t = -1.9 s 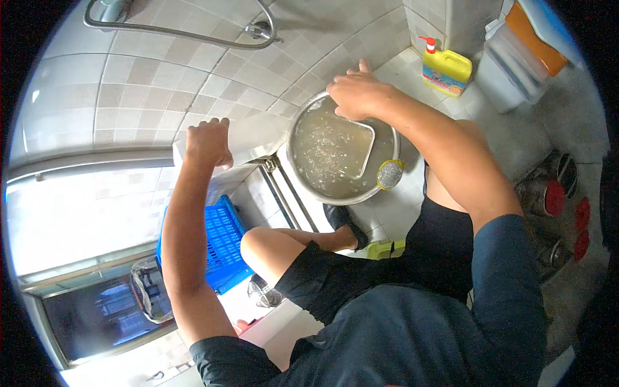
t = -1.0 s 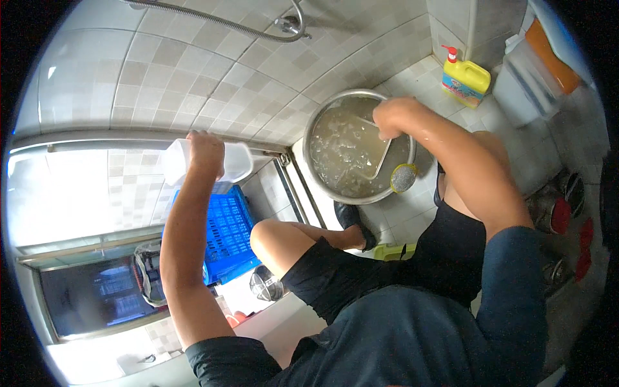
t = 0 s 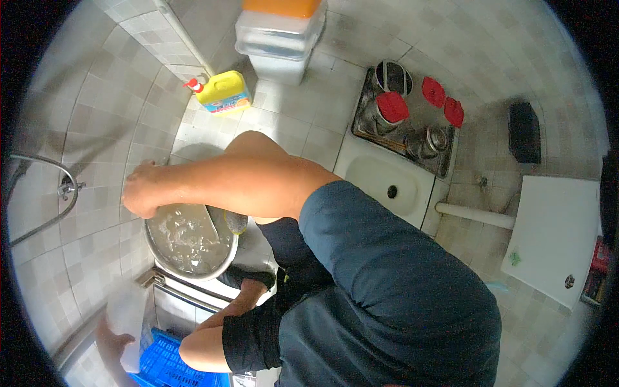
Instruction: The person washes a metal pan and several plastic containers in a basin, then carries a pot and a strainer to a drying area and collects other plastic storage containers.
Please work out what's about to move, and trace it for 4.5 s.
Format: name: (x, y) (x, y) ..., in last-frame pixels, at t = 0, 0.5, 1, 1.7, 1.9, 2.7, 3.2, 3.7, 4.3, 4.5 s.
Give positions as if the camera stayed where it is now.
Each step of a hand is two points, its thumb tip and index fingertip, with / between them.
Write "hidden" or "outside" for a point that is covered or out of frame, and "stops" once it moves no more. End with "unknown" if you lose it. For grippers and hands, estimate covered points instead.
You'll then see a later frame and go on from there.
tall clear plastic container: (127, 324) (110, 305) (146, 253) (138, 286) (108, 297) (399, 170) (426, 202) (430, 176) (436, 127) (435, 124)
left hand: (132, 346)/(108, 318) (128, 330)/(95, 310) (157, 289)/(152, 269) (165, 272)/(159, 230) (176, 254)/(174, 230) (144, 248)/(147, 234) (159, 229)/(165, 218) (166, 225)/(172, 216) (173, 236)/(179, 229) (175, 237)/(180, 231)
right hand: (153, 205)/(150, 204) (128, 212)/(117, 192) (161, 250)/(156, 208) (186, 247)/(170, 184) (173, 232)/(106, 183) (426, 159)/(442, 130) (443, 202)/(462, 185) (436, 171)/(451, 164) (440, 119)/(462, 116) (437, 115)/(461, 113)

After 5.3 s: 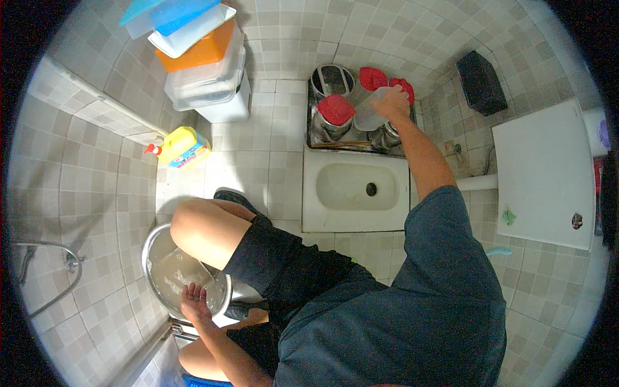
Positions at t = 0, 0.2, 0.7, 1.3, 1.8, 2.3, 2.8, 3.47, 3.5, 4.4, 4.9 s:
red plastic lid: (336, 109) (336, 109) (336, 109) (336, 109) (336, 109) (332, 110) (339, 107) (379, 108) (380, 108) (386, 101) hidden
left hand: (181, 289)/(186, 284) (183, 288)/(188, 283) (189, 294)/(189, 290) (196, 301)/(195, 300) (200, 302)/(195, 299) (202, 299)/(198, 298) (202, 298)/(198, 297) (204, 293)/(203, 292) (204, 294)/(202, 293) (162, 314)/(187, 315) (164, 314)/(165, 312)
right hand: (372, 100)/(396, 90) (371, 100)/(395, 92) (366, 108)/(388, 96) (369, 114)/(395, 106) (351, 108)/(365, 96) (332, 111)/(343, 99) (337, 106)/(350, 100) (377, 106)/(393, 103) (377, 106)/(394, 104) (335, 177)/(336, 175) (285, 110)/(288, 100)

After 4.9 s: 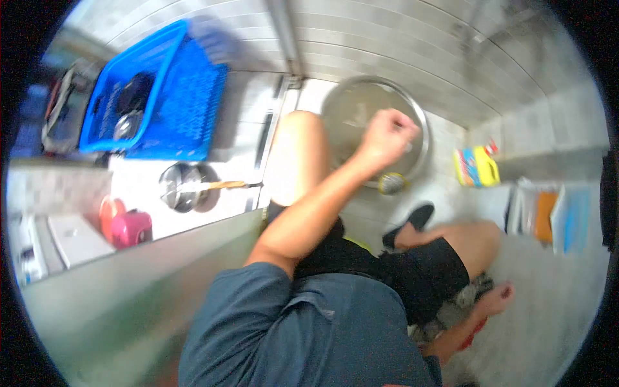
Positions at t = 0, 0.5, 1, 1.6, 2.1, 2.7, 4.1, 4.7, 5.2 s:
mesh strainer with wooden handle: (192, 186) (192, 186) (192, 186) (192, 186) (192, 186) (192, 186) (145, 198) hidden (530, 152)
left hand: (409, 129)/(405, 127) (410, 126)/(402, 122) (212, 70)/(177, 75) (181, 99)/(143, 104) (166, 110)/(137, 110) (184, 140)/(169, 145) (185, 180)/(191, 181) (197, 52)/(207, 61) (392, 101)/(386, 126)
right hand: (501, 280)/(503, 280) (427, 173)/(428, 172) (418, 169)/(418, 169) (416, 173)/(416, 173) (412, 173)/(412, 172) (406, 172)/(406, 172) (400, 178)/(401, 178) (420, 158)/(422, 152) (386, 181)/(398, 169)

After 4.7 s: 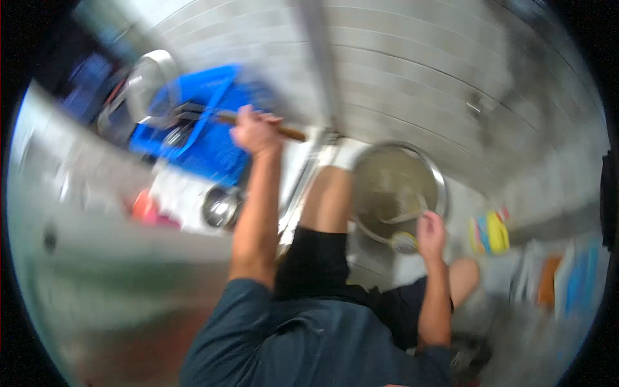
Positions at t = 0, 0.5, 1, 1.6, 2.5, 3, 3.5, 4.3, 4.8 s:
mesh strainer with wooden handle: (174, 104) (474, 211) (404, 162) (410, 176) (391, 190) (393, 167) (394, 157) (400, 160) (392, 182)
steel pot with glass lid: (222, 206) (222, 206) (222, 206) (222, 206) (213, 205) (222, 211) (228, 196) (269, 135) (293, 111)
left hand: (243, 109)/(250, 117) (388, 166)/(382, 187) (321, 157)/(318, 147) (255, 218)/(258, 223) (230, 225)/(232, 221) (233, 222)/(234, 219) (235, 202)/(239, 195) (262, 169)/(269, 158) (270, 157)/(271, 149)
right hand: (420, 219)/(423, 213) (381, 235)/(393, 226) (399, 240)/(405, 233) (412, 244)/(417, 246) (407, 245)/(412, 242) (409, 238)/(415, 238) (419, 235)/(425, 236) (426, 226)/(436, 227) (425, 238)/(431, 237)

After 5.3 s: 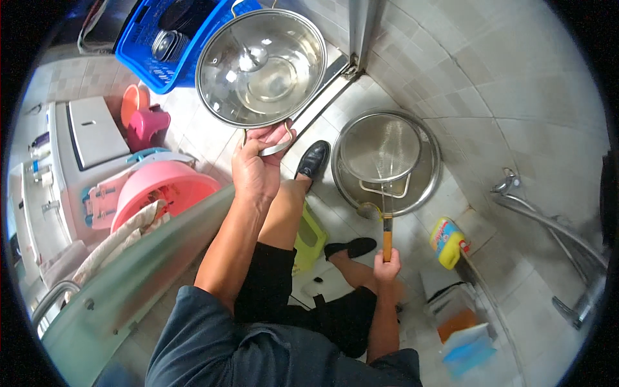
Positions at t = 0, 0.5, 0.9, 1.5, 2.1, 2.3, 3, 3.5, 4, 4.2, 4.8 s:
mesh strainer with wooden handle: (383, 178) (401, 210) (394, 156) outside outside outside hidden outside hidden hidden hidden
steel pot with glass lid: (261, 70) (166, 55) (88, 25) hidden (48, 82) (44, 90) hidden (47, 87) hidden hidden hidden
left hand: (267, 143)/(272, 122) (205, 154)/(207, 130) (117, 71)/(122, 48) (76, 71)/(79, 60) (61, 105)/(65, 96) (54, 114)/(59, 105) (42, 115)/(45, 107) (51, 111)/(54, 102) (48, 99)/(49, 92) (55, 86)/(57, 78) (56, 70)/(59, 62)
right hand: (382, 252)/(386, 250) (404, 311)/(412, 308) (419, 305)/(430, 301) (326, 64)/(359, 50) outside outside unknown

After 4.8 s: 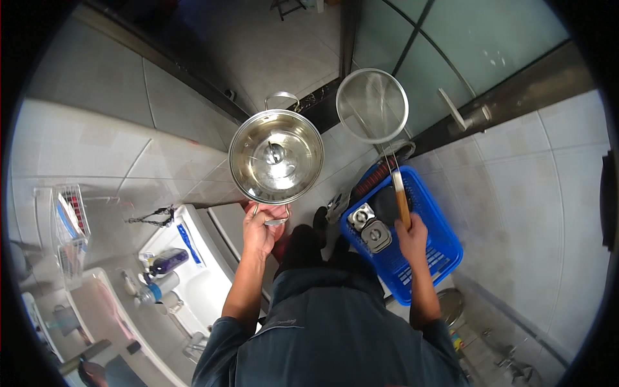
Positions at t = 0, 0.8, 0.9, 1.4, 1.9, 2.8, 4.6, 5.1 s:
mesh strainer with wooden handle: (382, 139) (346, 119) (344, 117) (354, 117) (344, 98) (312, 14) outside outside
steel pot with glass lid: (276, 157) (270, 121) (269, 120) (275, 107) (282, 72) outside outside outside
left hand: (270, 218)/(274, 202) (244, 170)/(251, 159) (244, 169)/(251, 157) (249, 153)/(257, 143) (271, 111)/(274, 107) (253, 1)/outside outside outside
right hand: (399, 222)/(404, 219) (370, 169)/(376, 167) (370, 169)/(376, 167) (381, 173)/(387, 169) (377, 142)/(382, 140) (326, 32)/(332, 37) outside outside

